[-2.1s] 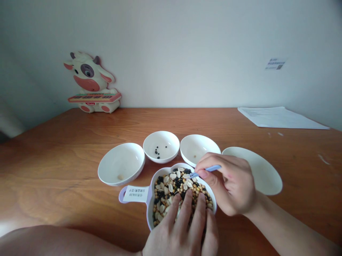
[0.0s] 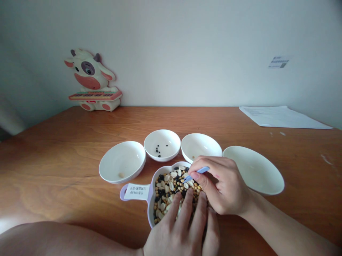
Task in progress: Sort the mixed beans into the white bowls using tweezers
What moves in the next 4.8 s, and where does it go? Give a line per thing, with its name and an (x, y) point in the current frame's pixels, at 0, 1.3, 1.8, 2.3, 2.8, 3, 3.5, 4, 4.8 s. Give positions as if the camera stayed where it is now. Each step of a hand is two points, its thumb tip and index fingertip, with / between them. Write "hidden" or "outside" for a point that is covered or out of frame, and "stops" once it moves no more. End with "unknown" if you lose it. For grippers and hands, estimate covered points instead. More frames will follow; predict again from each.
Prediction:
blue plastic tweezers: (197, 174) (206, 165) (200, 171) (196, 172) (197, 172) (201, 170) (211, 152) (213, 163) (194, 172)
yellow soybean: hidden hidden hidden hidden hidden (185, 172) (195, 156) stops
right hand: (195, 173)/(192, 179) (206, 165)/(200, 169) (200, 172)/(197, 179) (196, 172)/(193, 179) (197, 171)/(193, 178) (201, 169)/(196, 177) (209, 150)/(207, 155) (209, 163)/(205, 167) (194, 171)/(190, 178)

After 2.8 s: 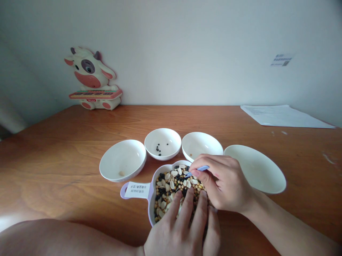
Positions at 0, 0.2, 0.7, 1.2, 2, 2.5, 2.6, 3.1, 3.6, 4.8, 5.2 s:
blue plastic tweezers: (197, 171) (202, 169) (212, 151) (214, 162) (195, 171) (196, 171) (196, 171) (196, 169) (195, 169) (217, 147) (211, 195)
yellow soybean: hidden (185, 171) (196, 155) stops
right hand: (198, 170)/(193, 177) (202, 168)/(196, 176) (210, 149)/(207, 154) (210, 162)/(205, 166) (194, 170)/(190, 177) (195, 168)/(191, 175) (195, 169)/(191, 176) (197, 166)/(193, 175) (195, 166)/(191, 174) (213, 145)/(210, 150) (217, 181)/(211, 189)

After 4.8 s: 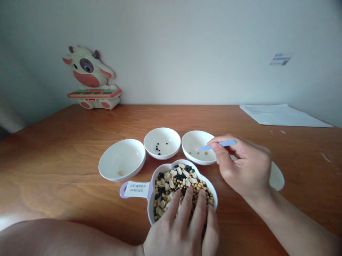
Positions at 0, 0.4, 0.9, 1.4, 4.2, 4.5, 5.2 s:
blue plastic tweezers: (217, 145) (212, 192) (206, 223) (225, 200) hidden outside outside
left hand: (209, 227)/(211, 208) (210, 226)/(214, 208) (208, 233)/(209, 219) (219, 248)/(214, 208) (215, 253)/(207, 249) unknown
right hand: (213, 143)/(210, 148) (217, 178)/(211, 187) (208, 225)/(212, 238) (230, 172)/(227, 185) (188, 243)/outside (194, 235)/outside (196, 228)/outside

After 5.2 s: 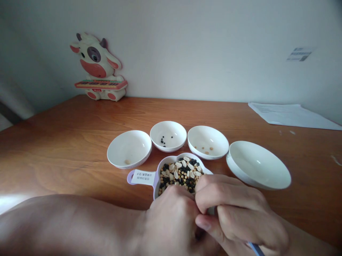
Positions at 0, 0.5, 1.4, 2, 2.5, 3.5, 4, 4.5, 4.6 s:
blue plastic tweezers: (255, 249) (207, 176) (196, 166) (197, 165) (199, 166) (198, 165) (197, 166) stops
left hand: (213, 229)/(195, 235) (214, 225)/(212, 218) (207, 219)/(205, 208) stops
right hand: (205, 213)/(236, 242) (194, 176)/(192, 186) (194, 165)/(189, 169) (194, 164)/(189, 169) (196, 166)/(192, 172) (195, 165)/(190, 170) (193, 165)/(189, 171) stops

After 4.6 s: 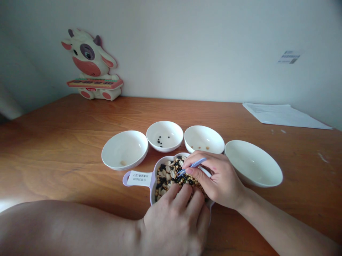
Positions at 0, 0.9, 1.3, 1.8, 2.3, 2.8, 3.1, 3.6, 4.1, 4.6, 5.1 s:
blue plastic tweezers: (192, 166) (192, 167) (192, 167) (196, 162) (212, 151) (219, 139) (218, 138) (215, 141) (194, 163) (193, 162) (210, 151)
right hand: (189, 167)/(185, 172) (189, 169)/(185, 174) (188, 168)/(184, 174) (192, 163)/(189, 166) (208, 151)/(203, 155) (215, 138)/(210, 140) (215, 138)/(210, 140) (209, 143)/(206, 143) (193, 163)/(187, 166) (192, 162)/(185, 167) (206, 151)/(199, 155)

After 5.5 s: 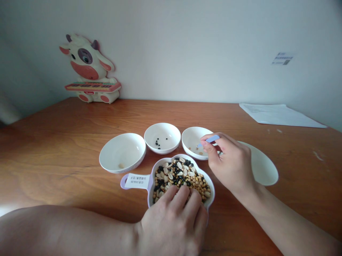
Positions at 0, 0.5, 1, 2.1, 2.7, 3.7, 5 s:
blue plastic tweezers: (209, 141) (209, 140) (187, 167) (188, 166) (213, 139) (212, 163) (200, 162)
left hand: (201, 221)/(197, 214) (201, 221)/(197, 214) (202, 219)/(199, 210) (202, 219)/(199, 210) (201, 219)/(196, 214) (188, 161)/(182, 168) (176, 202)/(183, 211)
right hand: (206, 140)/(203, 144) (206, 140)/(203, 144) (186, 167)/(181, 171) (187, 166)/(182, 170) (209, 139)/(205, 142) (208, 167)/(205, 173) (197, 164)/(194, 170)

